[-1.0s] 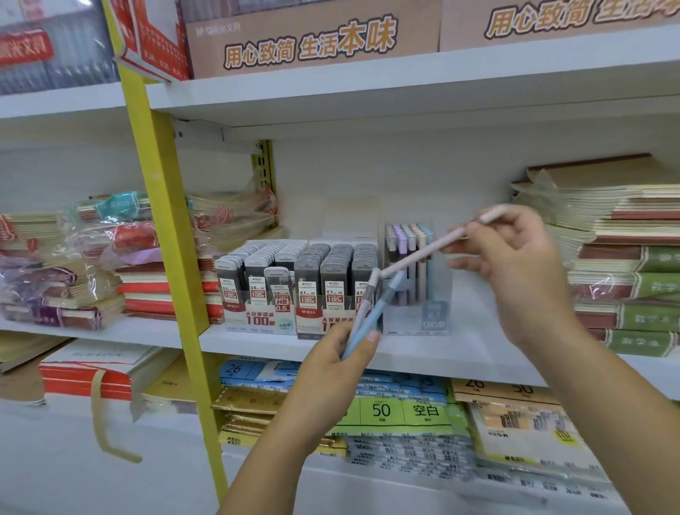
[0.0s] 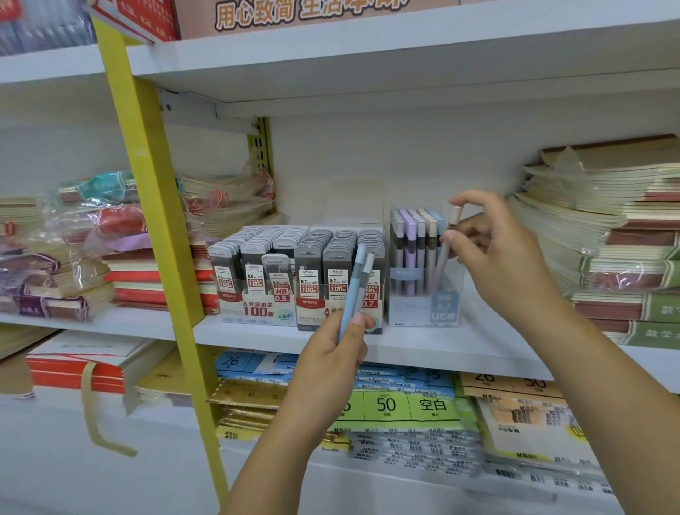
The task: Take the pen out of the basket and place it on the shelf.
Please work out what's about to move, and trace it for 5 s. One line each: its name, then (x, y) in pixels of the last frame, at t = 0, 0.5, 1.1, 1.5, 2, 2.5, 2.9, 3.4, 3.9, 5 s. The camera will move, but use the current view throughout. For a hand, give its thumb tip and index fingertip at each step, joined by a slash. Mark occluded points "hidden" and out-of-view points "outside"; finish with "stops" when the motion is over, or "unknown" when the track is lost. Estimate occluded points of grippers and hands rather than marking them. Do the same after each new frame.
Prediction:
pale pink pen: (445, 250) (423, 256) (423, 256) (423, 256) (423, 256) (423, 256) (423, 256) (423, 256) (423, 256) hidden
light grey pen: (363, 285) (373, 289) (466, 217) (438, 252) (424, 262) (430, 259) (436, 257) (436, 257) (436, 257) hidden
light blue pen: (352, 292) (361, 289) (359, 291) (359, 288) (365, 285) (392, 280) (508, 210) (462, 253) (450, 255) (439, 239)
left hand: (356, 310)/(378, 322) (369, 311)/(397, 320) (360, 311)/(374, 330) (354, 311)/(367, 328) (359, 310)/(375, 322) (380, 307)/(402, 317) (382, 287)/(368, 248) (363, 301)/(345, 246) (364, 301)/(346, 246) (290, 245)/(290, 224)
right hand: (444, 231)/(450, 199) (434, 227)/(436, 212) (481, 196)/(495, 171) (437, 229)/(441, 208) (420, 245)/(421, 217) (423, 240)/(409, 216) (521, 189)/(530, 160) (461, 235)/(451, 215) (447, 237)/(454, 217) (338, 259)/(334, 219)

